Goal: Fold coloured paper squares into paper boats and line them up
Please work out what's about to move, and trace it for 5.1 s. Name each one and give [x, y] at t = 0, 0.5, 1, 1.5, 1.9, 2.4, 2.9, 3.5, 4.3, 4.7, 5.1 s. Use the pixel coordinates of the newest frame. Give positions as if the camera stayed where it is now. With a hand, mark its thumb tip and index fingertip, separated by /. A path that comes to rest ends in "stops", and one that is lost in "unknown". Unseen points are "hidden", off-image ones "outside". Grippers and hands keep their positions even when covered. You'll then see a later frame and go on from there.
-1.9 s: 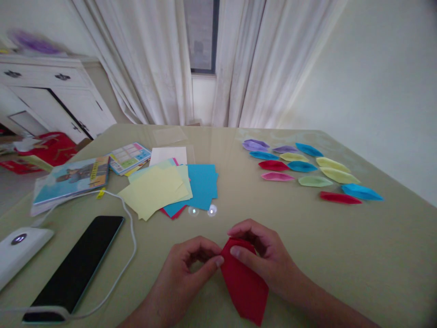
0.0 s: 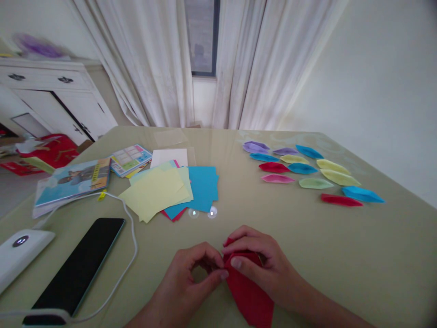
partly folded red paper boat: [249, 288] [243, 287] [239, 281] [239, 284] [241, 287] [242, 288] [242, 290] [242, 293] [245, 295] [244, 301] [240, 285]
left hand: [227, 269]/[225, 270] [225, 261]/[225, 261] [219, 258]/[219, 259] [223, 262]/[218, 260] [226, 268]/[220, 270] [225, 265]/[227, 256] [223, 261]/[230, 265] [227, 265]/[229, 271] [229, 269]/[230, 274] [231, 274]/[233, 281] [222, 253]/[227, 258]
right hand: [231, 259]/[222, 255] [241, 237]/[223, 250] [249, 243]/[223, 247] [255, 248]/[225, 254] [235, 257]/[233, 264] [235, 248]/[236, 250] [232, 251]/[232, 246] [229, 258]/[229, 251] [232, 255]/[235, 261] [228, 262]/[231, 268] [231, 257]/[229, 257]

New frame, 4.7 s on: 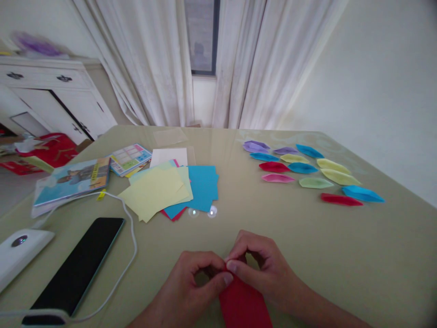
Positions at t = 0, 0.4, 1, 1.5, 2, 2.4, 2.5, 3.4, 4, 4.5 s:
partly folded red paper boat: [244, 301] [240, 285] [225, 252] [219, 267] [222, 271] [214, 262] [217, 269] [217, 266] [211, 272] [207, 270]
left hand: [230, 274]/[232, 281] [222, 253]/[226, 258] [222, 254]/[221, 259] [210, 250]/[219, 246] [214, 251]/[225, 245] [231, 285]/[227, 244] [237, 301]/[227, 247] [208, 259]/[223, 242] [212, 260]/[215, 248] [216, 252]/[221, 244]
right hand: [228, 262]/[231, 268] [230, 257]/[228, 257] [236, 241]/[240, 243] [233, 249]/[234, 242] [232, 254]/[231, 236] [231, 255]/[228, 236] [231, 257]/[227, 236] [231, 258]/[226, 233] [231, 242]/[230, 229] [229, 246]/[227, 235]

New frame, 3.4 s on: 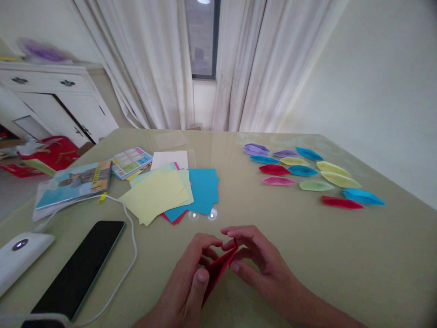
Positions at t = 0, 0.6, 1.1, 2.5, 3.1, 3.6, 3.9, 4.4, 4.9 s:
partly folded red paper boat: [218, 270] [212, 276] [208, 274] [214, 293] [210, 294] [213, 257] [213, 255] [213, 254] [213, 260]
left hand: [209, 263]/[224, 246] [213, 264]/[216, 251] [217, 256]/[222, 248] [219, 256]/[222, 257] [220, 258]/[224, 246] [225, 291]/[221, 248] [215, 250]/[219, 257] [207, 241]/[208, 248] [212, 248]/[210, 254]
right hand: [232, 262]/[227, 236] [232, 246]/[231, 233] [230, 249]/[227, 239] [228, 282]/[221, 257] [224, 284]/[225, 262] [230, 260]/[232, 243] [230, 260]/[232, 244] [235, 257]/[235, 236] [234, 254]/[234, 242]

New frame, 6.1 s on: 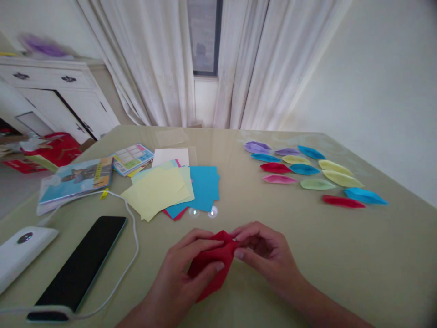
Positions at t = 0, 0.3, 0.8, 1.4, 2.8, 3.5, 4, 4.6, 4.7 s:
partly folded red paper boat: [213, 262] [214, 271] [215, 277] [218, 286] [210, 287] [210, 295] [212, 291] [215, 282] [215, 282]
left hand: [220, 259]/[227, 243] [219, 259]/[228, 261] [222, 260]/[228, 267] [229, 280]/[226, 262] [221, 262]/[222, 253] [221, 266]/[234, 264] [220, 265]/[227, 265] [219, 262]/[219, 238] [218, 260]/[219, 237]
right hand: [235, 251]/[238, 241] [234, 252]/[233, 247] [235, 253]/[235, 250] [233, 256]/[234, 251] [228, 270]/[227, 263] [228, 277]/[229, 275] [232, 278]/[232, 275] [237, 272]/[235, 271] [237, 272]/[235, 271]

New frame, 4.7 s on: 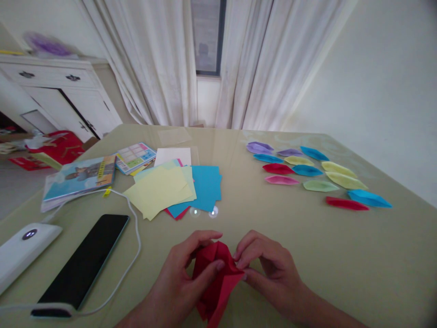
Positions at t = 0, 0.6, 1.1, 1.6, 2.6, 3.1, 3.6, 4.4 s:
partly folded red paper boat: [217, 282] [217, 284] [214, 284] [213, 286] [214, 288] [209, 289] [212, 290] [214, 288]
left hand: [220, 260]/[221, 237] [220, 258]/[221, 239] [220, 260]/[223, 254] [224, 259]/[224, 260] [225, 256]/[228, 263] [226, 257]/[228, 261] [229, 255]/[234, 261] [226, 259]/[235, 253]
right hand: [239, 273]/[238, 272] [239, 274]/[238, 273] [236, 276]/[235, 276] [237, 275]/[231, 272] [235, 268]/[231, 266] [232, 270]/[230, 272] [229, 270]/[232, 274] [232, 256]/[235, 258]

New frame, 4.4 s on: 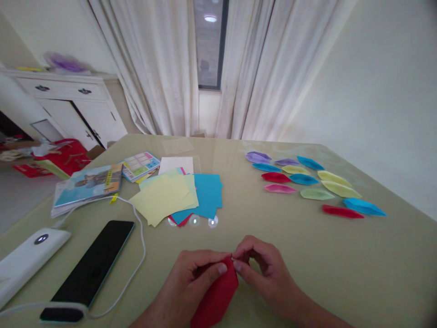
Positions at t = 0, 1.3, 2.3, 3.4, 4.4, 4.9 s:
left hand: [228, 264]/[236, 259] [228, 262]/[230, 265] [216, 252]/[222, 249] [218, 264]/[221, 267] [215, 256]/[221, 262] [221, 255]/[226, 263]
right hand: [234, 261]/[236, 263] [228, 265]/[228, 276] [241, 259]/[239, 265] [237, 263]/[233, 267] [231, 270]/[227, 274] [232, 265]/[228, 269]

